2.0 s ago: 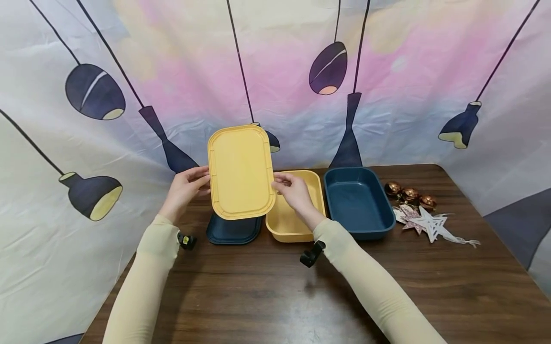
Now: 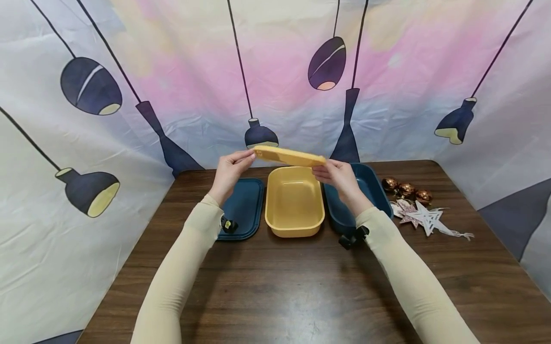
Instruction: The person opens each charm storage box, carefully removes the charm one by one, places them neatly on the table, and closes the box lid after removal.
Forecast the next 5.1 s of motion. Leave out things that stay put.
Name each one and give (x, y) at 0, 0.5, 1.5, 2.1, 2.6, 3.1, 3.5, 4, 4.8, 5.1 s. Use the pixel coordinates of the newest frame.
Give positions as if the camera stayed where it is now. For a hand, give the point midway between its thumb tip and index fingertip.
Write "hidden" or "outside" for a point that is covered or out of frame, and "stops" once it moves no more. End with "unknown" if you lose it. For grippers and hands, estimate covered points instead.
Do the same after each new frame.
yellow plastic box lid: (289, 157) (293, 172) (294, 193) (293, 196) stops
left hand: (248, 151) (255, 166) (263, 196) (262, 200) (262, 199) (259, 197) (236, 182) (199, 179) (197, 202) (201, 201)
right hand: (312, 160) (314, 167) (311, 185) (312, 195) (312, 195) (311, 190) (295, 169) (252, 181) (235, 215) (242, 214)

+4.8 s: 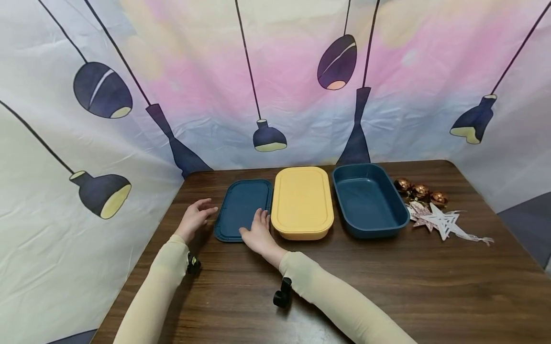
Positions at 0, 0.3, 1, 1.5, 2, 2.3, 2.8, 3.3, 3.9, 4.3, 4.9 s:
dark teal plastic box lid: (244, 209) (245, 209) (238, 218) (230, 220) (224, 194) (243, 172) (295, 149) (332, 144) (354, 144) (368, 149) (378, 163)
left hand: (206, 203) (210, 203) (206, 215) (193, 220) (188, 200) (203, 178) (252, 152) (288, 145) (306, 144) (317, 146) (331, 162)
right hand: (244, 217) (251, 216) (248, 222) (245, 222) (244, 193) (269, 167) (322, 151) (359, 148) (378, 150) (386, 153) (399, 154)

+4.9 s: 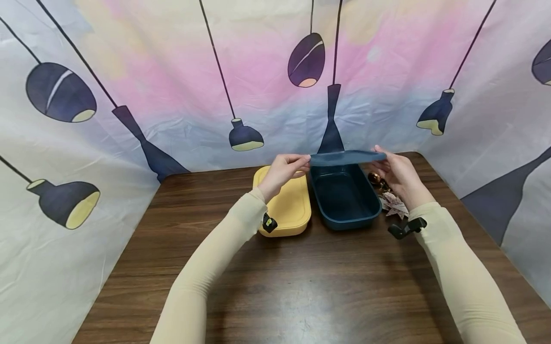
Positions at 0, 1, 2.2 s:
dark teal plastic box lid: (347, 158) (344, 184) hidden
left hand: (304, 158) (312, 188) unknown
right hand: (368, 149) (361, 172) unknown

